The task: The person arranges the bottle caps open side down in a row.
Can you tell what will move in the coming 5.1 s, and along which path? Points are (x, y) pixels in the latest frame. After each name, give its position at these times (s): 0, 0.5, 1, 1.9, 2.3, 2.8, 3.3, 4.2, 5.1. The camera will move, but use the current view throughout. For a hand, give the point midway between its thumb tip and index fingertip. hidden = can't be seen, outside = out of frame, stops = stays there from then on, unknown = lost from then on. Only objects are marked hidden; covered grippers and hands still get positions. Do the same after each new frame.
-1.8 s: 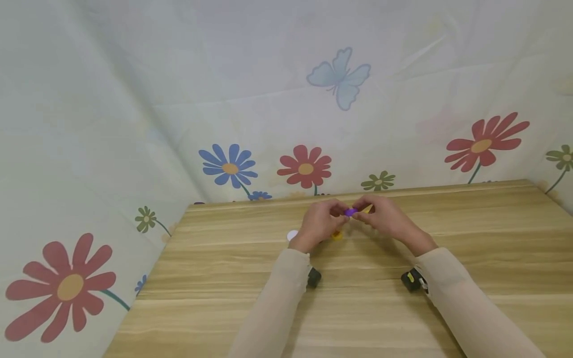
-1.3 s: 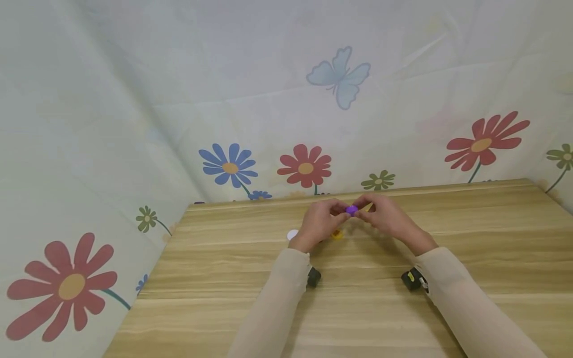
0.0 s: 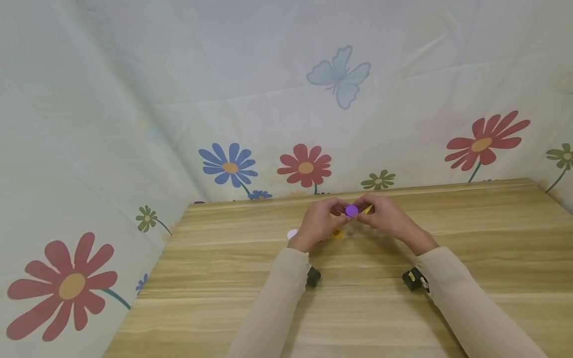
purple bottle cap: (352, 211) (352, 213) (352, 216) (352, 225) (352, 228) (353, 229) stops
left hand: (343, 212) (344, 213) (343, 217) (343, 225) (343, 228) (344, 228) (341, 226) (355, 210) (358, 213)
right hand: (347, 212) (347, 214) (347, 218) (347, 227) (347, 229) (348, 230) (347, 230) (364, 208) (366, 214)

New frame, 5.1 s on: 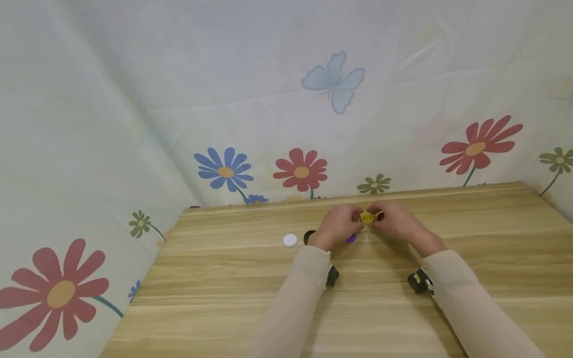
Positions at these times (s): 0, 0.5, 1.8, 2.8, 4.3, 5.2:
yellow bottle cap: (366, 218) (367, 223) (363, 210) (363, 209) (365, 226) (366, 232)
left hand: (355, 217) (355, 220) (355, 209) (355, 211) (356, 226) (356, 231)
right hand: (362, 218) (361, 222) (359, 211) (358, 210) (361, 227) (361, 233)

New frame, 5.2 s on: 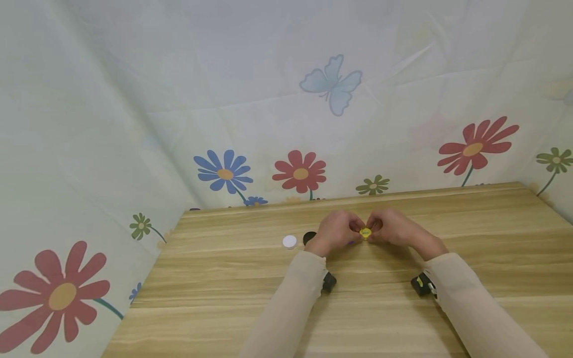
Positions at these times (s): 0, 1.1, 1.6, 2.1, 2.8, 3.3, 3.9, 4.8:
left hand: (355, 231) (365, 220) (370, 219) (371, 225) (367, 218) (367, 219) (365, 216) (368, 213)
right hand: (360, 234) (369, 218) (376, 215) (375, 220) (371, 214) stops

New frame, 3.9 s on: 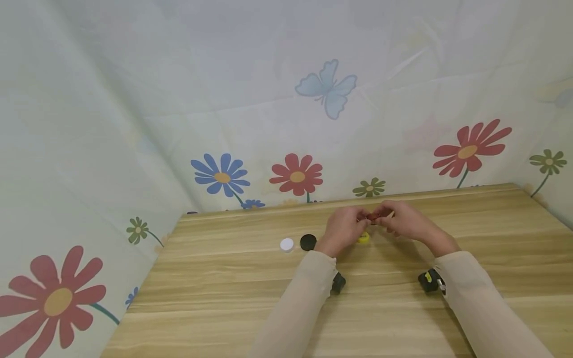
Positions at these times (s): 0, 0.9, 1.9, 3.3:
dark red bottle cap: (372, 217) (373, 216) (375, 228) (378, 233)
left hand: (361, 218) (364, 215) (367, 229) (366, 231)
right hand: (367, 218) (366, 213) (370, 230) (372, 235)

